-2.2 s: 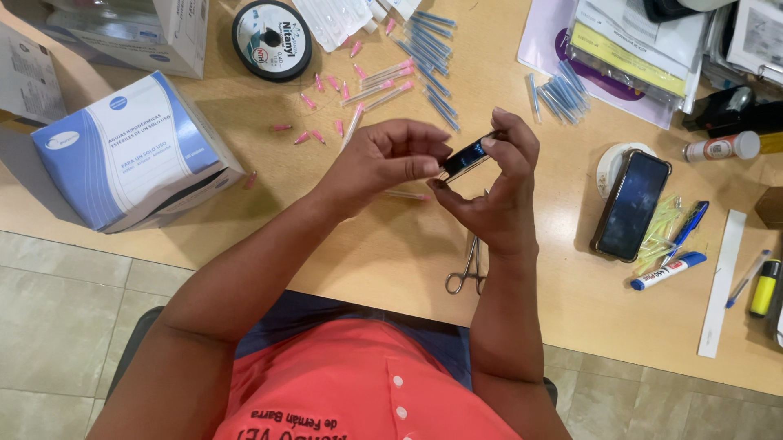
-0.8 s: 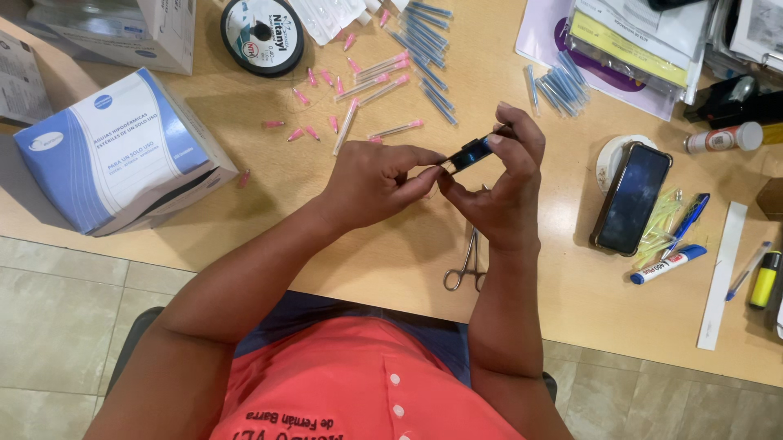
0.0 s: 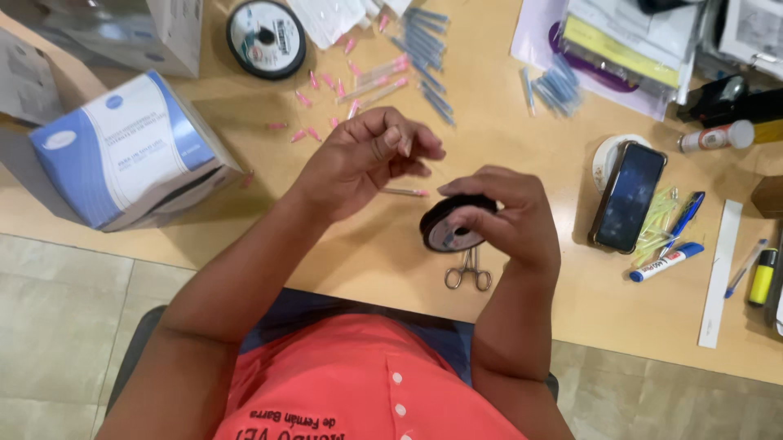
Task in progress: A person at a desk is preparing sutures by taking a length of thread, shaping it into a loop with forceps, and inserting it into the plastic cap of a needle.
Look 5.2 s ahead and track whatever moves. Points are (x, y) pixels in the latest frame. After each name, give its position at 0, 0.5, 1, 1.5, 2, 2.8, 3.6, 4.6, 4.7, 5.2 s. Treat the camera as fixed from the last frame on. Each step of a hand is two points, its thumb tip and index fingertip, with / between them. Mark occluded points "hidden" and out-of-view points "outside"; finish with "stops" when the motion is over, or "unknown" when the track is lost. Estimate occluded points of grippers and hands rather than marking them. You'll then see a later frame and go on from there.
small black thread spool: (456, 224) (478, 235) (494, 277) (484, 277) (492, 305) (467, 281) (516, 159) (496, 147) stops
length of thin suture thread: hidden hidden hidden hidden (442, 232) hidden hidden (437, 136) (436, 129) (428, 128)
left hand: (399, 128)/(403, 149) (280, 53)/(279, 50) (472, 215)/(455, 207) (447, 213)/(454, 218) outside/(132, 8) (456, 233)/(426, 248) (429, 117)/(394, 119) (409, 137)/(388, 141) (405, 137)/(388, 142) (402, 139)/(384, 141)
right hand: (445, 223)/(445, 191) (461, 244)/(470, 218) (487, 244)/(480, 241) (467, 261)/(474, 235) (492, 265)/(474, 268) (463, 252)/(460, 232) (499, 128)/(494, 134) (521, 276)/(523, 247) (520, 278)/(523, 252) (530, 268)/(536, 259)

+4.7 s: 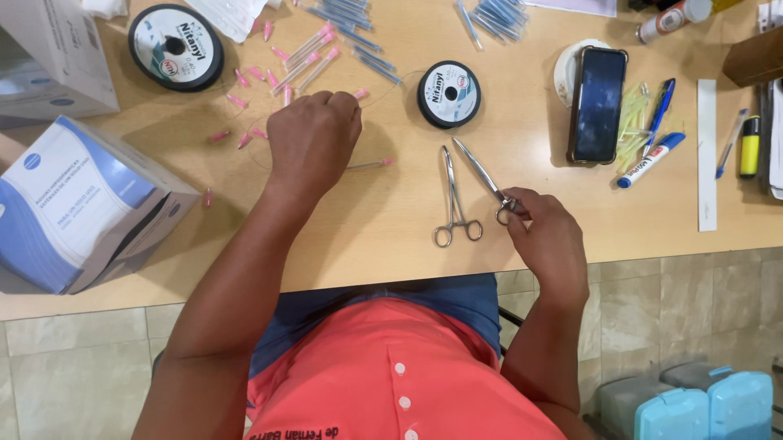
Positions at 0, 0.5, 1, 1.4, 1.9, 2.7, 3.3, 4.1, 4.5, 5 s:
steel scissors: (489, 182) (497, 179) (429, 165) (406, 124) (484, 130) (514, 157) (518, 153) stops
needle with pink hub: (373, 164) (373, 164) (373, 164) (373, 164) (373, 164) (373, 164) (373, 164) (375, 133) (375, 117) (384, 106)
clear plastic needle cap: (365, 165) (365, 165) (365, 165) (365, 165) (365, 165) (365, 165) (365, 165) hidden hidden (366, 111)
length of thin suture thread: (382, 94) (373, 95) (372, 93) (360, 95) (361, 112) (362, 144) (381, 139) (404, 134) (381, 140) (387, 128)
left hand: (353, 112)/(337, 122) (350, 114)/(333, 123) (344, 111)/(329, 124) (344, 107)/(328, 120) (338, 99)/(334, 103) (359, 110)/(359, 108) (362, 108)/(372, 85) (378, 149)/(369, 146) (371, 119)/(374, 115) (365, 114)/(369, 106)
right hand: (510, 220)/(506, 194) (517, 207)/(521, 196) (446, 197)/(433, 206) (416, 149)/(421, 167) (485, 179)/(507, 155) (505, 159)/(517, 144) (401, 76)/(410, 77) (404, 98)/(405, 97) (378, 114)/(378, 105) (388, 99)/(390, 94)

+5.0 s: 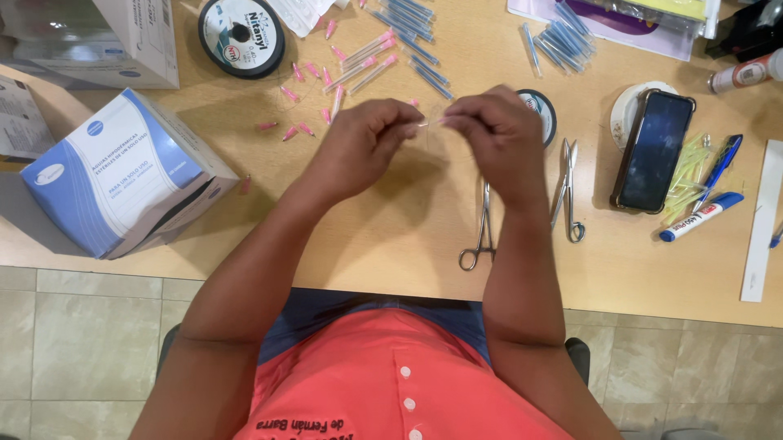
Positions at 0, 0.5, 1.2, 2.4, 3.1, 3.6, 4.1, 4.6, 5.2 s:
needle with pink hub: (436, 121) (449, 112) (421, 132) (390, 133) (389, 103) (366, 98) (405, 138) (389, 126) (410, 124)
clear plastic needle cap: (417, 123) (347, 107) (328, 106) hidden hidden hidden hidden hidden hidden
length of thin suture thread: (436, 144) (451, 130) (436, 152) (412, 128) (438, 145) (429, 149) (424, 152) (445, 124) (403, 155)
left hand: (415, 126)/(421, 119) (347, 109)/(345, 104) (414, 142)/(417, 129) (391, 112)/(395, 100) (372, 90)/(373, 83) (360, 79)/(360, 81) (410, 123)/(401, 114) (407, 121)/(401, 109) (410, 123)/(409, 118)
right hand: (442, 116)/(445, 110) (470, 107)/(471, 104) (426, 127)/(429, 121) (525, 105)/(495, 85) (459, 116)/(444, 94) (447, 128)/(450, 124) (430, 124)/(442, 113) (474, 105)/(471, 99) (421, 136)/(424, 126)

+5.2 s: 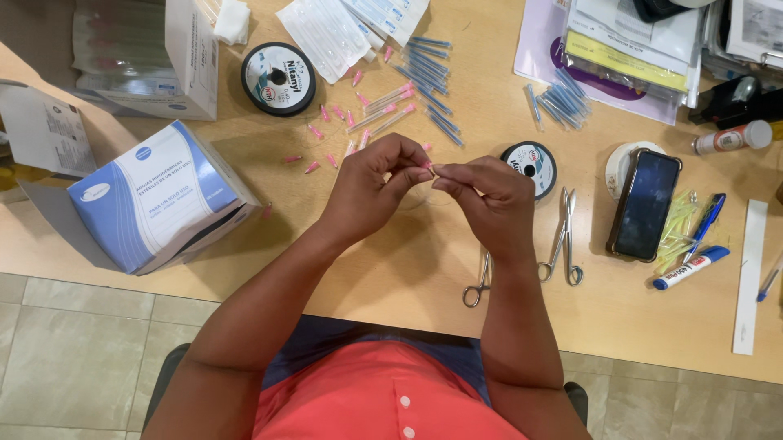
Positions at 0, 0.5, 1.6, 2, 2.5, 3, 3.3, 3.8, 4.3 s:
needle with pink hub: (428, 169) (409, 170) (399, 149) (398, 148) (393, 141) (390, 139) (398, 148) (393, 141) (390, 138)
length of thin suture thread: (418, 196) (452, 180) (428, 180) (428, 179) (422, 180) (423, 176) (424, 179) (430, 182) (422, 183)
left hand: (428, 167)/(427, 163) (417, 155)/(419, 133) (391, 129)/(392, 121) (388, 127)/(388, 120) (378, 121)/(378, 112) (378, 119)/(374, 106) (392, 129)/(387, 114) (376, 119)/(367, 104) (378, 119)/(363, 111)
right hand: (436, 179)/(440, 171) (473, 162)/(473, 165) (437, 179)/(441, 182) (427, 178)/(431, 178) (421, 184)/(443, 148) (420, 181)/(433, 181) (415, 180)/(430, 183) (431, 177)/(444, 172) (433, 181)/(446, 173)

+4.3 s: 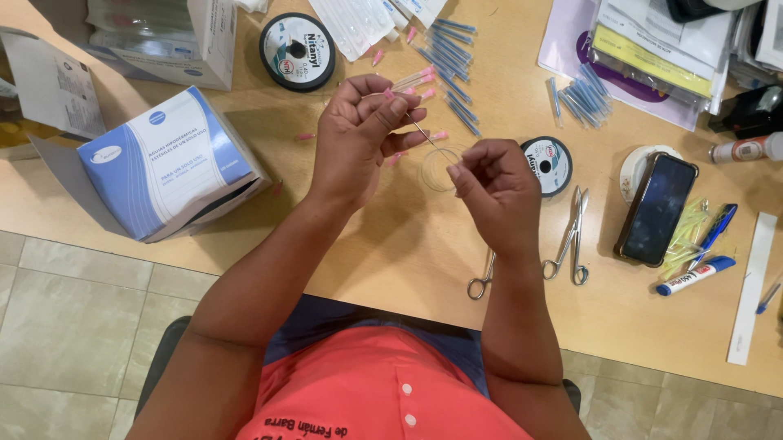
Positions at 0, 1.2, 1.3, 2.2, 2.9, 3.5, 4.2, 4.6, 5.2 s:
needle with pink hub: (414, 121) (453, 195) (451, 193) (446, 191) (439, 180) (437, 188) (441, 181) stops
length of thin suture thread: (442, 170) (449, 239) (449, 241) (431, 241) (453, 210) (458, 177) (471, 156) (453, 228) (444, 223)
left hand: (404, 99)/(387, 90) (463, 184)/(463, 170) (462, 181)/(463, 168) (460, 181)/(461, 169) (449, 170)/(450, 156) (454, 173)/(454, 159) stops
right hand: (453, 169)/(467, 161) (528, 126)/(548, 117) (471, 162)/(471, 140) (470, 165)/(470, 157) (537, 213)/(555, 143) (466, 155)/(467, 151) (540, 149)/(542, 105) (481, 146)/(474, 149) (491, 152)/(481, 131)

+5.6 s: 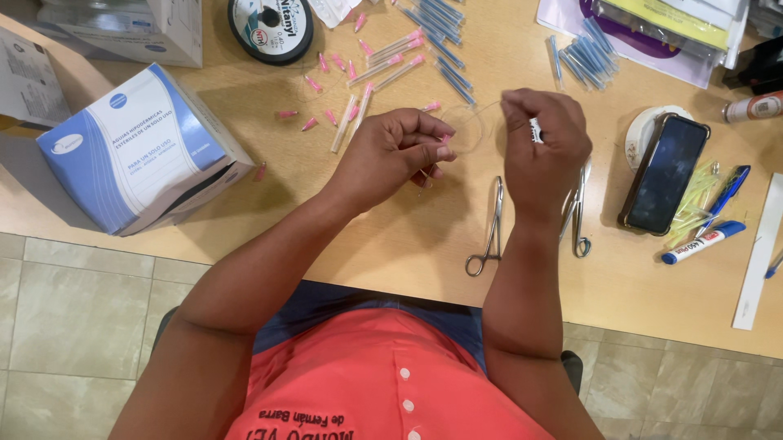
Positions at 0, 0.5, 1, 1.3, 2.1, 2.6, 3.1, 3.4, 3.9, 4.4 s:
curved steel forceps: (493, 230) (493, 230) (493, 230) (493, 230) (493, 230) (493, 230) (499, 235) (484, 248) (454, 279) (436, 254)
needle with pink hub: (437, 160) (436, 161) (437, 161) (438, 163) (436, 167) (440, 155) (445, 156) (438, 173) (436, 203) (448, 219)
length of thin suture thread: (462, 128) (446, 200) (448, 128) (450, 139) (457, 146) (448, 131) (450, 137) (428, 151) (377, 184) (387, 193)
left hand: (448, 151)/(449, 135) (452, 150)/(451, 141) (449, 150)/(452, 139) (452, 151)/(453, 142) (449, 154)/(450, 138) (446, 144)/(443, 134) (434, 131)/(429, 119) (411, 173)/(400, 161) (409, 210)/(397, 201) (429, 228)/(417, 219)
right hand: (506, 96)/(506, 98) (462, 121)/(460, 124) (513, 97)/(509, 94) (471, 126)/(482, 95) (489, 103)/(485, 108) (506, 108)/(513, 82) (479, 273)/(507, 248) (480, 282)/(503, 254) (418, 326)/(433, 294) (409, 292)/(416, 288)

